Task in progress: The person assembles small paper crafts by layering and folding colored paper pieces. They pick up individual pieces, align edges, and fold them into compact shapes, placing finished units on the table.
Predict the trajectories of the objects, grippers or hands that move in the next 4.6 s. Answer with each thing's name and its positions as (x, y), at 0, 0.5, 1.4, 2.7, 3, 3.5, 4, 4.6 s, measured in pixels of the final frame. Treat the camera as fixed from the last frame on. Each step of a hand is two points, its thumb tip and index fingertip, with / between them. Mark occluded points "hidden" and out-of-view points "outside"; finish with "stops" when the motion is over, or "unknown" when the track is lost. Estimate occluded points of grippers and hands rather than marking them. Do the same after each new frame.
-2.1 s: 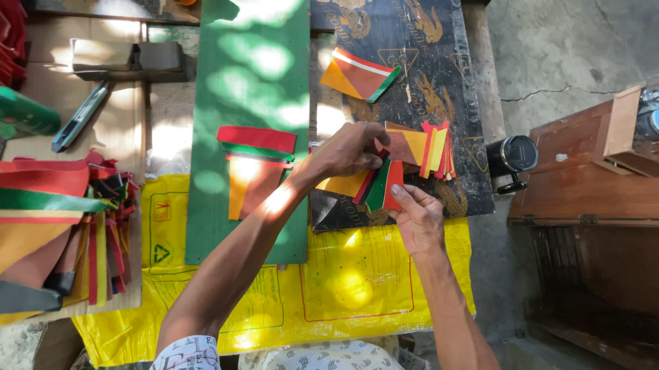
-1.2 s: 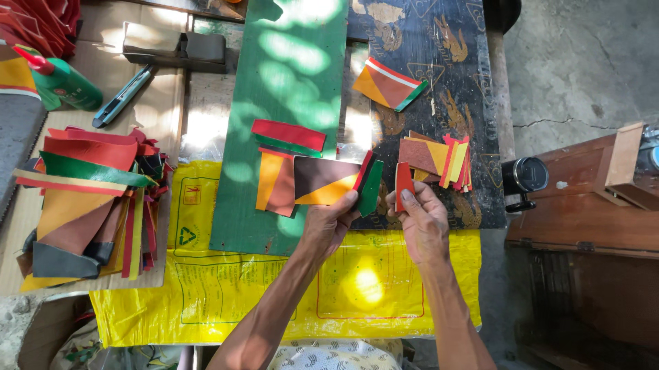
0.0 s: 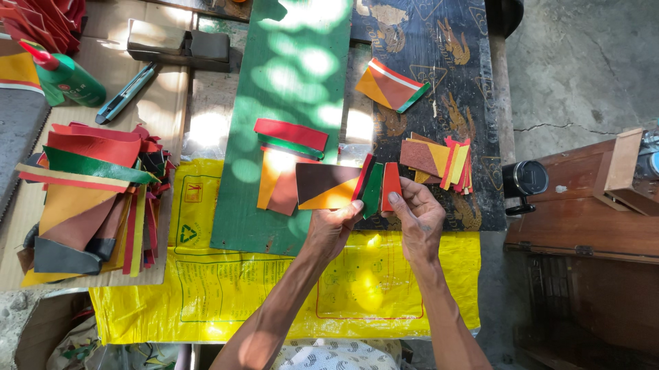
dark brown and yellow panel with green end: (336, 186) (337, 186) (385, 173) (374, 160) (375, 164) (375, 170) (377, 172) (382, 179)
orange-red tapered strip: (391, 186) (391, 179) (431, 134) (470, 127) (445, 130) (423, 146) (424, 144) (414, 137)
left hand: (359, 202)/(359, 190) (358, 198)/(359, 192) (385, 206)/(393, 189) (365, 182)/(372, 163) (367, 188)/(373, 166) (367, 191)/(372, 171) (372, 194)/(376, 172) (387, 201)/(391, 180)
right hand: (394, 194)/(396, 179) (396, 189)/(394, 172) (436, 156)/(426, 126) (463, 126)/(476, 119) (454, 134)/(463, 127) (433, 146)/(431, 132) (430, 146)/(430, 128) (419, 142)/(415, 121)

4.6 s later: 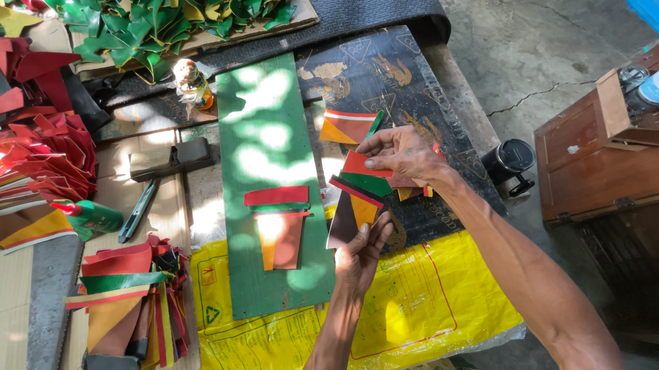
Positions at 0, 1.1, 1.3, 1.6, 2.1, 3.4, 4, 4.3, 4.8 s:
dark brown and yellow panel with green end: (355, 208) (325, 207) (279, 193) (249, 154) (248, 164) (250, 161) (250, 162) (249, 161) (251, 157)
orange-red tapered strip: (366, 164) (361, 175) (358, 159) (341, 159) (322, 160) (292, 162) stops
left hand: (365, 226)/(366, 206) (325, 228)/(326, 214) (274, 211)/(272, 200) (240, 168)/(233, 160) (224, 172)/(213, 166) (226, 171)/(222, 176) (226, 171)/(222, 178) (213, 168)/(220, 174) (219, 166)/(231, 170)
right hand: (370, 167)/(362, 151) (362, 181)/(355, 163) (356, 160)/(358, 147) (340, 159)/(348, 140) (329, 158)/(330, 140) (308, 172)/(304, 163) stops

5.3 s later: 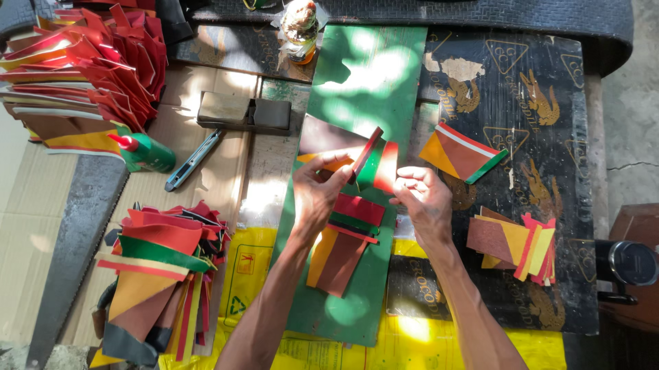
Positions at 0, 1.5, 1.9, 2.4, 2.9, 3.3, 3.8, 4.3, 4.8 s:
dark brown and yellow panel with green end: (340, 150) (353, 239) (355, 243) (354, 243) (354, 243) (355, 243) (354, 243) (351, 247) (354, 250)
orange-red tapered strip: (387, 166) (429, 250) (426, 251) (425, 249) (424, 253) (423, 251) (423, 252) (421, 257) (419, 268)
left hand: (348, 170)/(346, 156) (386, 276)/(387, 240) (387, 279)/(383, 238) (388, 281)/(382, 239) (390, 276)/(386, 242) (389, 276)/(383, 241) (393, 275)/(384, 240) (397, 274)/(382, 243) (397, 274)/(380, 246)
right hand: (397, 186)/(400, 172) (422, 275)/(432, 240) (419, 275)/(431, 239) (417, 274)/(428, 238) (417, 278)/(427, 239) (415, 278)/(427, 239) (413, 277)/(428, 239) (410, 281)/(424, 247) (412, 282)/(421, 254)

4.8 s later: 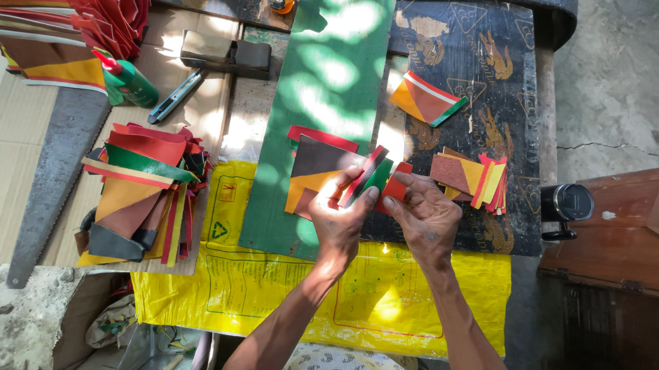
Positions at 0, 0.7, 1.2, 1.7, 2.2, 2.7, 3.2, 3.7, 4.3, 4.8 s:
dark brown and yellow panel with green end: (336, 171) (339, 176) (335, 175) (334, 177) (363, 186) (343, 214) (335, 213) (331, 215) (335, 219) (337, 224)
orange-red tapered strip: (394, 187) (389, 198) (388, 199) (387, 200) (414, 204) (397, 214) (391, 208) (386, 215) (387, 219) (386, 225)
left hand: (374, 190)/(360, 170) (373, 194)/(360, 176) (373, 195)/(357, 179) (373, 197)/(358, 184) (368, 243)/(359, 189) (381, 207)/(394, 182) (373, 204)/(388, 177) (370, 207)/(382, 178) (372, 204)/(371, 186) (372, 200)/(374, 186)
right hand: (388, 200)/(396, 175) (388, 203)/(397, 180) (387, 204)/(395, 182) (384, 206)/(393, 185) (409, 203)/(420, 181) (391, 215)/(398, 189) (390, 209)/(394, 190) (386, 209)/(397, 189) (387, 203)/(392, 185) (392, 204)/(391, 191)

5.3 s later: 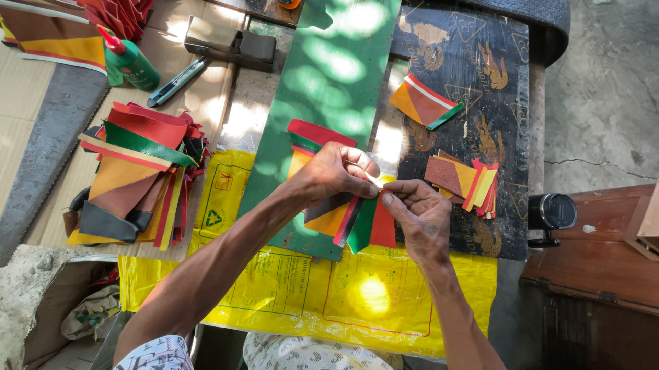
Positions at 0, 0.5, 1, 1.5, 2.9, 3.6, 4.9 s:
dark brown and yellow panel with green end: (340, 217) (350, 221) (366, 225) (319, 185) stops
orange-red tapered strip: (383, 221) (393, 220) (396, 204) (336, 141) stops
reddish-brown and yellow striped panel: (457, 178) (457, 178) (457, 178) (457, 178) (476, 183) (457, 235) (410, 178)
left hand: (373, 196)/(372, 178) (387, 195)/(376, 187) (386, 198)/(374, 187) (321, 145)/(314, 140) (481, 204)/(484, 193) (472, 225)/(477, 227) (424, 202)/(427, 188)
right hand: (386, 197)/(390, 187) (392, 197)/(402, 178) (394, 195)/(391, 202) (415, 214)/(416, 200) (517, 218)/(524, 202) (517, 204)/(517, 198) (448, 216)/(445, 205)

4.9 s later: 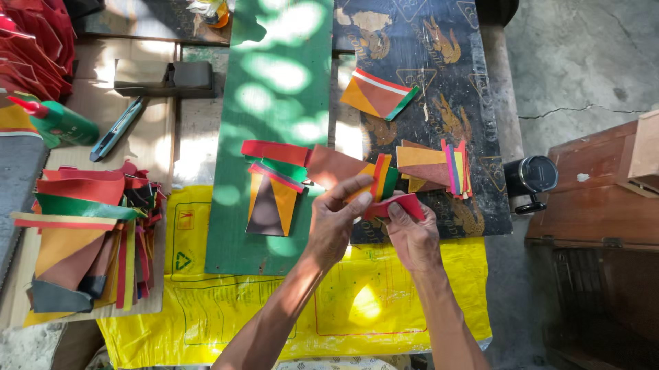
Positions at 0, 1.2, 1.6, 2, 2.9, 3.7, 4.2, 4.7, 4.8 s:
reddish-brown and yellow striped panel: (350, 173) (315, 187) (315, 186) (315, 186) (315, 186) (314, 187) stops
crimson curved strip: (395, 208) (381, 205) (377, 205) (376, 203) (375, 203) (377, 200) stops
left hand: (364, 197)/(369, 180) (352, 219)/(338, 184) (353, 217)/(339, 182) (353, 217)/(339, 181) (354, 221)/(340, 181) (353, 225)/(338, 178) (352, 225)/(337, 178) (349, 224)/(332, 176) (351, 225)/(331, 175)
right hand: (396, 203)/(393, 191) (374, 220)/(384, 186) (371, 227)/(383, 184) (370, 228)/(385, 183) (367, 227)/(382, 180) (369, 225)/(385, 178) (369, 225)/(386, 179) (364, 228)/(369, 192) (364, 228)/(369, 191)

